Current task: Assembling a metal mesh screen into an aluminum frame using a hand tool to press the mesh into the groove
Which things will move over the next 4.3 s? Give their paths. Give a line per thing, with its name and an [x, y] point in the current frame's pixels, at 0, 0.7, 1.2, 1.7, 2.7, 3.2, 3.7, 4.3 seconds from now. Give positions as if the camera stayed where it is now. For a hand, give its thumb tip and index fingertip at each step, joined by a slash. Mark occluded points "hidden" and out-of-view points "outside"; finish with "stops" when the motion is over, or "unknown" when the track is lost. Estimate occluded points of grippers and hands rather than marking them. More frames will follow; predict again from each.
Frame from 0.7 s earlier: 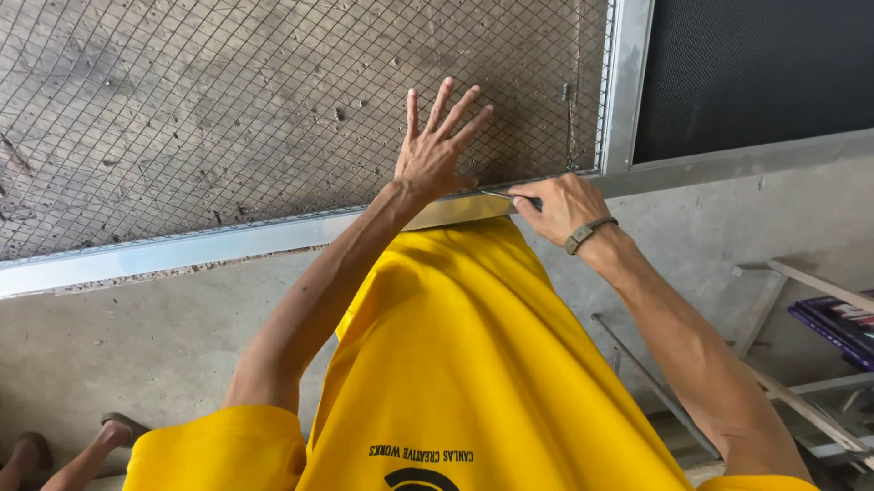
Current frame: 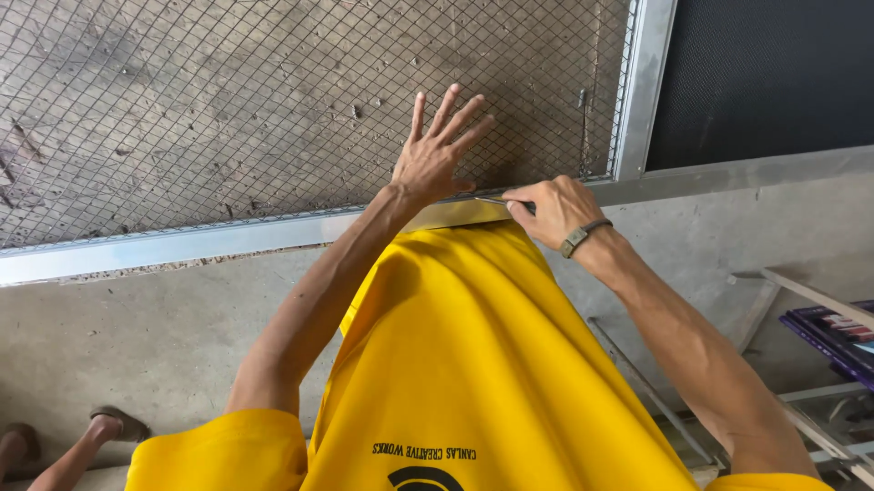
black-handled screwdriver: [512, 203] [490, 204] [467, 201] [457, 204] [445, 207] [442, 207] [427, 208] [416, 211]
left hand: [472, 191]/[494, 116] [459, 193]/[481, 121] [456, 192]/[477, 123] [458, 194]/[476, 121] [425, 196]/[443, 120] [425, 197]/[443, 121] [411, 203]/[438, 130] [396, 200]/[413, 124]
right hand: [514, 202]/[505, 195] [494, 204]/[489, 195] [474, 202]/[474, 203] [467, 208]/[470, 208] [451, 210]/[451, 200] [446, 208]/[446, 198] [431, 212]/[432, 202] [419, 212]/[418, 202]

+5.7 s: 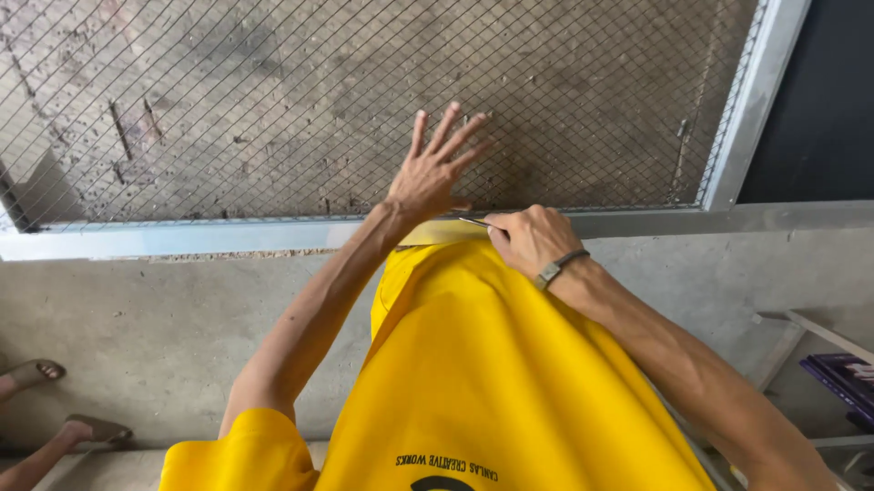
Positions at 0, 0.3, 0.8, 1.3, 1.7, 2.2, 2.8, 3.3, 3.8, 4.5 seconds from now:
black-handled screwdriver: [486, 225] [476, 222] [467, 224] [466, 223] [453, 220] [447, 222] [449, 220] [443, 220] [432, 221] [408, 227]
left hand: [470, 212]/[494, 140] [445, 212]/[461, 128] [444, 213]/[461, 128] [444, 213]/[460, 128] [445, 211]/[460, 128] [430, 210]/[445, 131] [430, 210]/[443, 130] [429, 210]/[444, 133] [416, 212]/[434, 136] [395, 214]/[418, 136]
right hand: [493, 230]/[491, 226] [485, 227]/[477, 214] [475, 231]/[466, 219] [475, 228]/[468, 217] [468, 224]/[467, 225] [458, 226]/[449, 214] [461, 225]/[454, 213] [465, 232]/[446, 215] [436, 225]/[436, 217] [409, 231]/[407, 219]

